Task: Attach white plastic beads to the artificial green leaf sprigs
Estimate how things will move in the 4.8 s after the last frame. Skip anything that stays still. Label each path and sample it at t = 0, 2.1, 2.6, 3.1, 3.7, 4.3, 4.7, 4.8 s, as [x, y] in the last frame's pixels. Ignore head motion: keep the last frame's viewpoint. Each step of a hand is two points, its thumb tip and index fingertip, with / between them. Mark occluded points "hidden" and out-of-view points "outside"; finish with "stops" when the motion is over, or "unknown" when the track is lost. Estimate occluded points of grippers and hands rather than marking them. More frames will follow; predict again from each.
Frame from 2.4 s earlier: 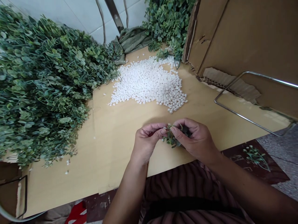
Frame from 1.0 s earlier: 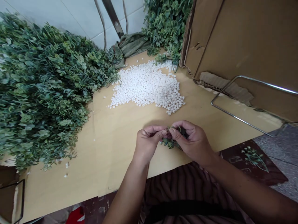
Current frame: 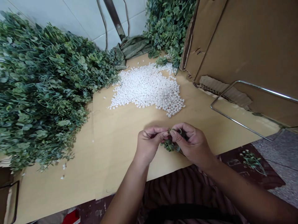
green leaf sprig: hidden hidden hidden [160, 149] [167, 146] [175, 136] stops
white plastic bead: hidden hidden hidden hidden hidden hidden [159, 119] [159, 126]

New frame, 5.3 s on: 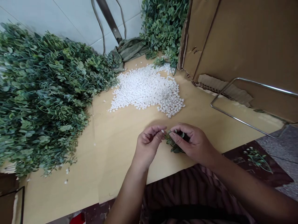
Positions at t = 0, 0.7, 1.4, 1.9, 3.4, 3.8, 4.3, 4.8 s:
green leaf sprig: [175, 141] [176, 141] [176, 143] [176, 143] [181, 135] [184, 137] [188, 133] [183, 134]
left hand: [167, 133]/[166, 129] [169, 133]/[166, 127] [172, 136]/[168, 133] [172, 136]/[168, 133] [171, 139]/[170, 131] [170, 139]/[172, 137] [165, 135]/[166, 132] [161, 130]/[159, 126]
right hand: [172, 134]/[170, 137] [174, 133]/[172, 136] [174, 134]/[175, 139] [173, 135]/[175, 140] [191, 125]/[191, 124] [190, 126]/[191, 126] [198, 132]/[194, 128] [174, 136]/[178, 131]

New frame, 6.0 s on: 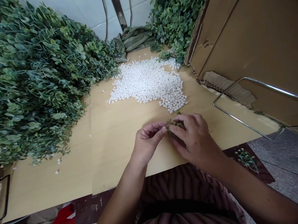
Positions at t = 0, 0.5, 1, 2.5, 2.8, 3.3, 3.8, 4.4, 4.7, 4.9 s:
left hand: [169, 130]/[166, 124] [167, 130]/[165, 124] [167, 130]/[168, 125] [173, 132]/[169, 128] [172, 131]/[169, 128] [170, 131]/[170, 129] [170, 132]/[172, 130] [171, 130]/[173, 130] [172, 130]/[172, 128] [172, 129]/[171, 128]
right hand: [173, 133]/[168, 129] [177, 129]/[174, 132] [174, 131]/[174, 134] [176, 129]/[179, 135] [175, 130]/[177, 135] [173, 131]/[173, 136] [175, 132]/[175, 138] [173, 132]/[174, 138] stops

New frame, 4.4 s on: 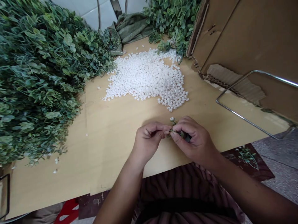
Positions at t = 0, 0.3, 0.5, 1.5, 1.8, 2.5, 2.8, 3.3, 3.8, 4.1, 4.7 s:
green leaf sprig: [178, 131] [178, 130] [178, 131] [180, 126] [181, 126] [187, 126] [189, 135] [183, 133] [179, 129] [182, 129] [183, 130]
left hand: [170, 131]/[172, 130] [171, 130]/[171, 128] [171, 129]/[171, 128] [175, 123]/[175, 122] [176, 123]/[176, 123] [177, 129]/[178, 121] [178, 129]/[176, 127] [170, 129]/[167, 123] [152, 115]/[155, 112] [143, 97]/[148, 97] [140, 100]/[143, 100]
right hand: [173, 132]/[173, 139] [173, 132]/[172, 137] [173, 132]/[172, 137] [178, 127]/[177, 133] [178, 127]/[178, 133] [186, 120]/[183, 123] [217, 130]/[192, 146] [177, 131]/[175, 129] [174, 128]/[170, 129] [173, 128]/[171, 130] [174, 128]/[172, 130]

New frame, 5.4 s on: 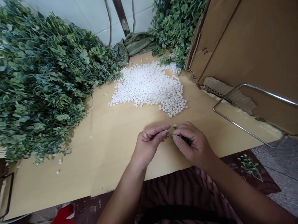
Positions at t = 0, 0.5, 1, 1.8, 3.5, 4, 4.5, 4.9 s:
green leaf sprig: hidden hidden hidden hidden hidden hidden [100, 109] [150, 130]
left hand: [170, 133]/[170, 127] [174, 135]/[169, 132] [174, 135]/[169, 133] [174, 135]/[171, 132] [81, 116]/[75, 111] [64, 112]/[64, 112] [103, 119]/[104, 109] [142, 139]/[149, 128]

